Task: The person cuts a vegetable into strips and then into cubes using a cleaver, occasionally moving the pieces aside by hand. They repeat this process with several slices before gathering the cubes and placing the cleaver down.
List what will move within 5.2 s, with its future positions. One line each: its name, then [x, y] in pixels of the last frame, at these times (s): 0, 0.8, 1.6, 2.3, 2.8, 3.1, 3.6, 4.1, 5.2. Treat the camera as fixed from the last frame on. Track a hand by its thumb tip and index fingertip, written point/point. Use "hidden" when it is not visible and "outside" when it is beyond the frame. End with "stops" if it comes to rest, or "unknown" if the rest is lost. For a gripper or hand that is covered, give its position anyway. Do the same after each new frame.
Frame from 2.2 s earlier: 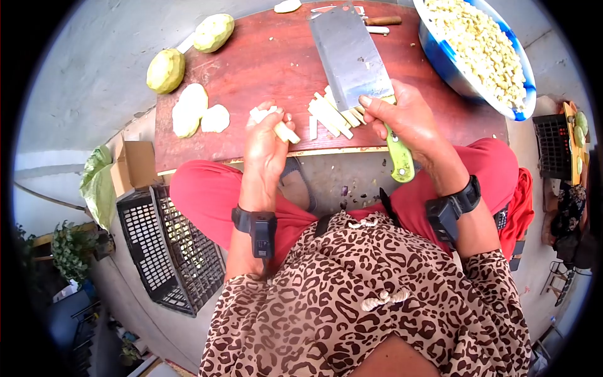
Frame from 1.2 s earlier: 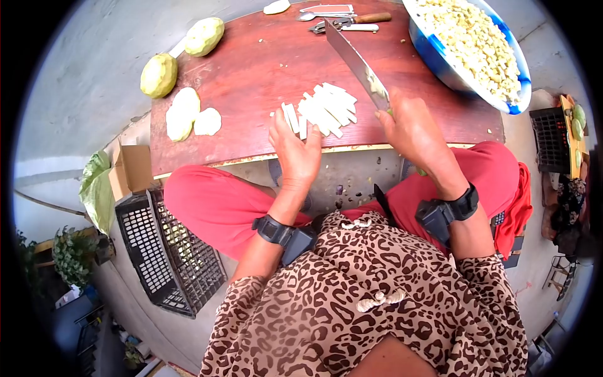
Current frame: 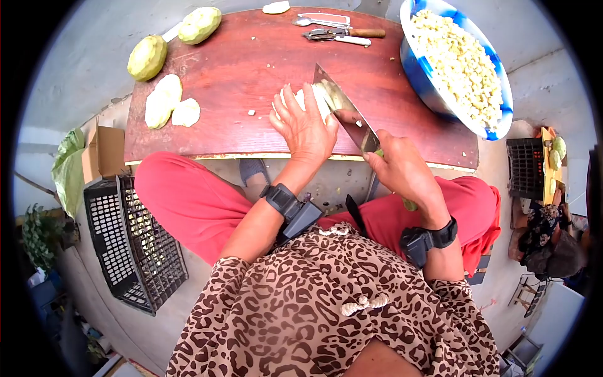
cleaver with green handle: [351, 115] [347, 110] [350, 102] [349, 104] [349, 104] [349, 103] [349, 102] stops
bunch of pale vegetable strips: [310, 105] [301, 103] [295, 106] [295, 105] [294, 107] [293, 106] [290, 106] [291, 113] [294, 108]
left hand: [329, 117]/[304, 84] [325, 112]/[294, 84] [312, 123]/[294, 88] [332, 113]/[317, 92] [334, 127]/[326, 117] [331, 119]/[322, 111] [329, 110]/[323, 101] [306, 60]/[298, 59] [326, 132]/[285, 94]
right hand: [370, 155]/[381, 151] [365, 150]/[375, 142] [368, 144]/[378, 138] [366, 145]/[377, 136] [366, 146]/[376, 137] [365, 145]/[376, 137] [366, 144]/[378, 137] [366, 142]/[378, 140] [362, 140]/[373, 134]

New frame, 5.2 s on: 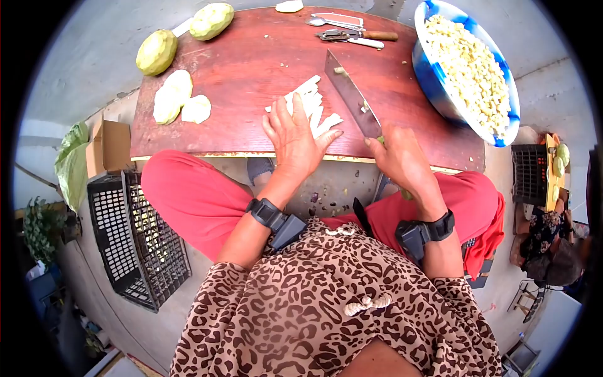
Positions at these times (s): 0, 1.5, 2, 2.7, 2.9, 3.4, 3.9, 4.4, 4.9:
cleaver with green handle: [356, 101] [353, 99] [351, 99] [349, 99] [333, 111] [336, 102] [337, 103] [320, 109] [332, 103]
left hand: [335, 133]/[295, 94] [272, 95]/[273, 84] [326, 133]/[296, 90] [314, 131]/[297, 89] [315, 133]/[293, 89] [316, 130]/[293, 93] [316, 129]/[291, 92] [314, 130]/[294, 93] [314, 124]/[292, 92]
right hand: [371, 143]/[382, 137] [368, 141]/[378, 132] [367, 141]/[377, 131] [366, 143]/[377, 138] [357, 150]/[367, 143] [355, 146]/[365, 140] [352, 149]/[364, 141] stops

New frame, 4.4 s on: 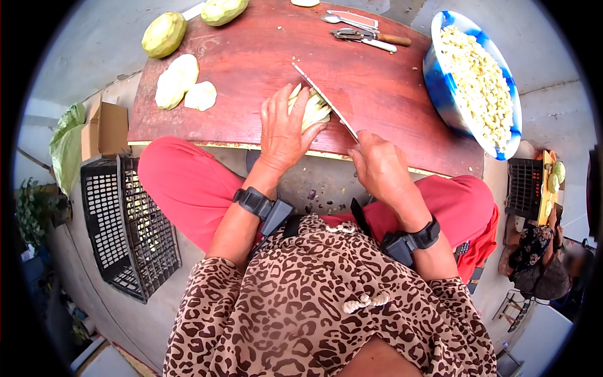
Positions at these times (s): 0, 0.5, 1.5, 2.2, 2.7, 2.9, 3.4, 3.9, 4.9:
cleaver with green handle: [330, 107] [342, 102] [333, 107] [336, 106] [335, 107] [336, 106] [336, 101] [335, 99] [336, 108]
left hand: [321, 126]/[306, 88] [322, 121]/[303, 86] [314, 117]/[296, 87] [316, 117]/[296, 87] [322, 131]/[306, 92] [322, 128]/[304, 88] [323, 127]/[308, 89] [308, 106]/[304, 94] [324, 137]/[301, 86]

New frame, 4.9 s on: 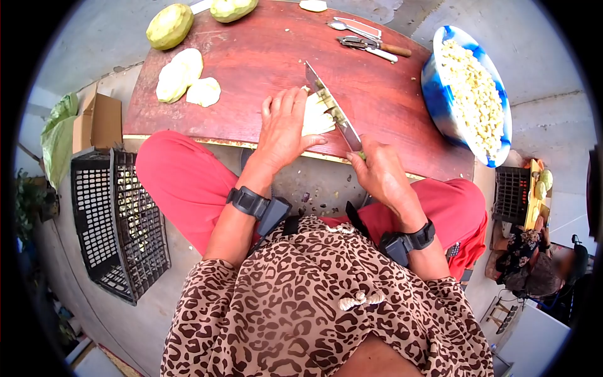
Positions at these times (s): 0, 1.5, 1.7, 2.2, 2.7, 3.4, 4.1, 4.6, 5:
cleaver with green handle: [336, 112] [339, 105] [336, 110] [349, 105] stops
left hand: [322, 141]/[303, 89] [323, 132]/[309, 92] [323, 130]/[309, 93] [314, 126]/[295, 86] [284, 131]/[279, 127] [295, 139]/[286, 138] [274, 127]/[269, 128] [282, 123]/[278, 123] [298, 115]/[277, 91]

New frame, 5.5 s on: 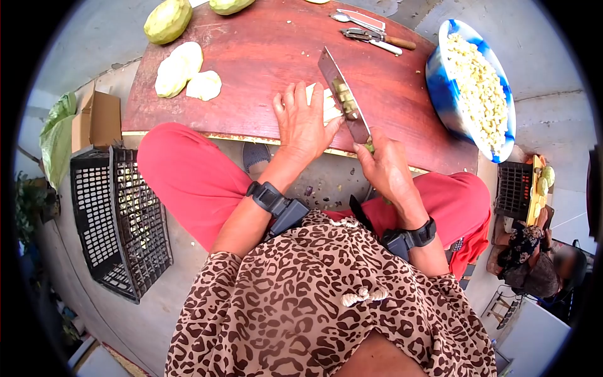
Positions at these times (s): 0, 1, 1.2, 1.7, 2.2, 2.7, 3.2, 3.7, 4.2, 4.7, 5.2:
cleaver with green handle: [347, 101] [337, 104] [340, 103] [340, 99] [340, 99] [339, 102] [337, 103] [330, 97] [340, 89] [332, 102] [324, 100]
left hand: [337, 121]/[319, 84] [329, 127]/[304, 83] [330, 126]/[309, 88] [329, 127]/[309, 85] [329, 126]/[311, 86] [329, 125]/[312, 87] [328, 125]/[313, 88] [326, 124]/[313, 89] [330, 128]/[307, 85] [323, 126]/[302, 84] [321, 126]/[307, 90]
right hand: [357, 148]/[371, 145] [353, 148]/[365, 143] [354, 148]/[366, 143] [357, 151]/[371, 148] [357, 149]/[371, 145] [357, 153]/[370, 149] [358, 151]/[371, 148] [347, 141]/[360, 140] [354, 141]/[365, 138] [352, 152]/[364, 147] [345, 145]/[358, 144]

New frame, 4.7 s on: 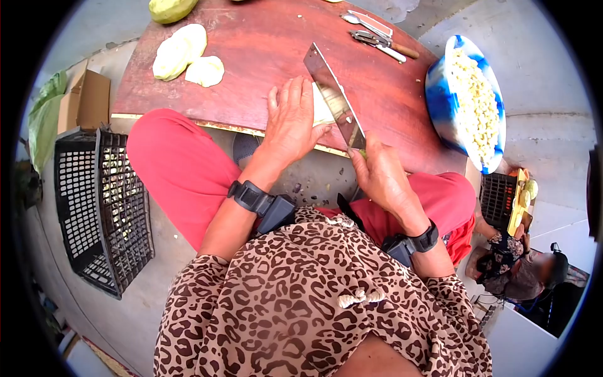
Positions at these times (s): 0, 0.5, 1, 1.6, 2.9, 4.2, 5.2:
cleaver with green handle: [338, 102] [331, 99] [333, 97] [331, 104] [325, 104] [320, 105] [320, 100]
bunch of pale vegetable strips: [316, 105] [315, 106] [313, 105] [312, 107] [305, 108] stops
left hand: [324, 125]/[309, 80] [322, 124]/[312, 87] [323, 127]/[307, 79] [319, 123]/[306, 85] [315, 125]/[297, 87] [312, 126]/[290, 87] [306, 125]/[290, 87]
right hand: [354, 153]/[366, 150] [348, 145]/[360, 145] [344, 146]/[357, 143] [345, 156]/[359, 152] [341, 157]/[355, 152] [338, 158]/[351, 151] [335, 147]/[347, 142]

